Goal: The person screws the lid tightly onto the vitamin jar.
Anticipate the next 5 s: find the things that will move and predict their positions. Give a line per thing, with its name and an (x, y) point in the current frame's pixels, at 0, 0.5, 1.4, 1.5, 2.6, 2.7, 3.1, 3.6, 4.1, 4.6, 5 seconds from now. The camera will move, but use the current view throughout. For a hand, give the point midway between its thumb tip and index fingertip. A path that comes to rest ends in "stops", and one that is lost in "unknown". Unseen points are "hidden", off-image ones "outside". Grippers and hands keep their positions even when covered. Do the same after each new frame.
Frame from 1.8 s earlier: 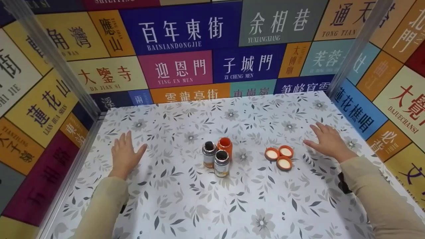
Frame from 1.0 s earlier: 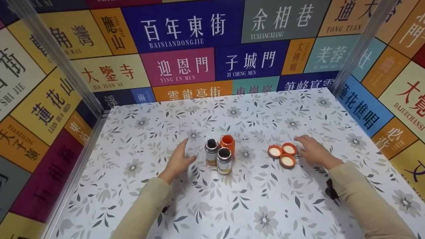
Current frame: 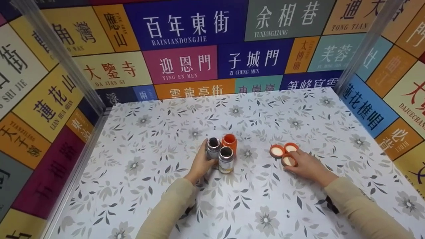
silver vitamin jar: (213, 151) (213, 151) (210, 156) (210, 159) (229, 178) (231, 179) (235, 182) (236, 182) (240, 177) stops
gray lid with orange inside: (288, 161) (288, 161) (289, 161) (289, 161) (272, 166) (269, 167) (262, 172) (255, 174) (254, 166) (244, 166) (243, 171)
left hand: (216, 146) (218, 147) (215, 153) (215, 157) (234, 175) (236, 177) (241, 180) (241, 179) (244, 174) stops
right hand: (289, 159) (290, 159) (292, 158) (292, 159) (274, 163) (271, 164) (263, 169) (256, 171) (254, 162) (246, 164) (245, 168)

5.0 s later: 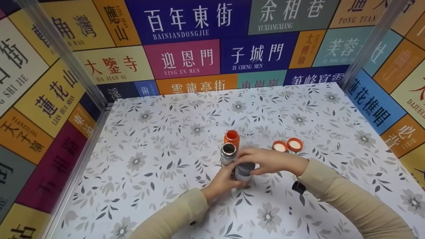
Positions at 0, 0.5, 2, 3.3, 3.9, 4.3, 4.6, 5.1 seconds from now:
right hand: (247, 165) (246, 165) (251, 160) (253, 160) (250, 162) (254, 161) (255, 160) (251, 162)

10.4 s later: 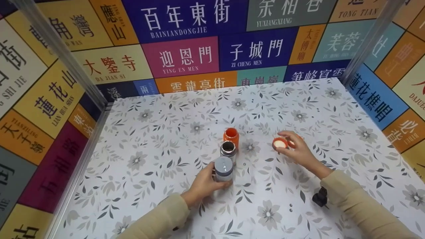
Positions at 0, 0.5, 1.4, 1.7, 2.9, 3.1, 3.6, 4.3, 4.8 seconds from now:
silver vitamin jar: (224, 175) (203, 166) (195, 155) stops
gray lid with orange inside: (223, 165) (202, 156) (193, 145) stops
left hand: (230, 171) (210, 161) (201, 150) (200, 150) (198, 164) (205, 166) (222, 160) (230, 151) (232, 151)
right hand: (282, 138) (300, 133) (285, 141) stops

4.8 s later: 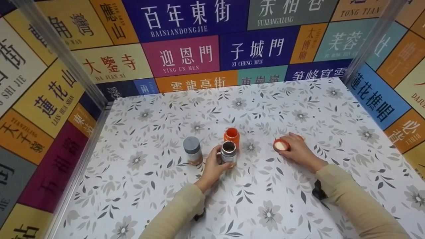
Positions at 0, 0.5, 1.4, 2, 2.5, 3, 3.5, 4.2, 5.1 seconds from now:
silver vitamin jar: (228, 155) (229, 155) (239, 165) stops
gray lid with orange inside: (281, 145) (280, 147) (263, 155) (257, 158) (249, 156) (241, 159) stops
left hand: (233, 151) (233, 152) (244, 162) stops
right hand: (283, 143) (282, 143) (264, 153) (258, 155) (250, 153) (242, 154) (241, 156) (246, 153) (243, 153)

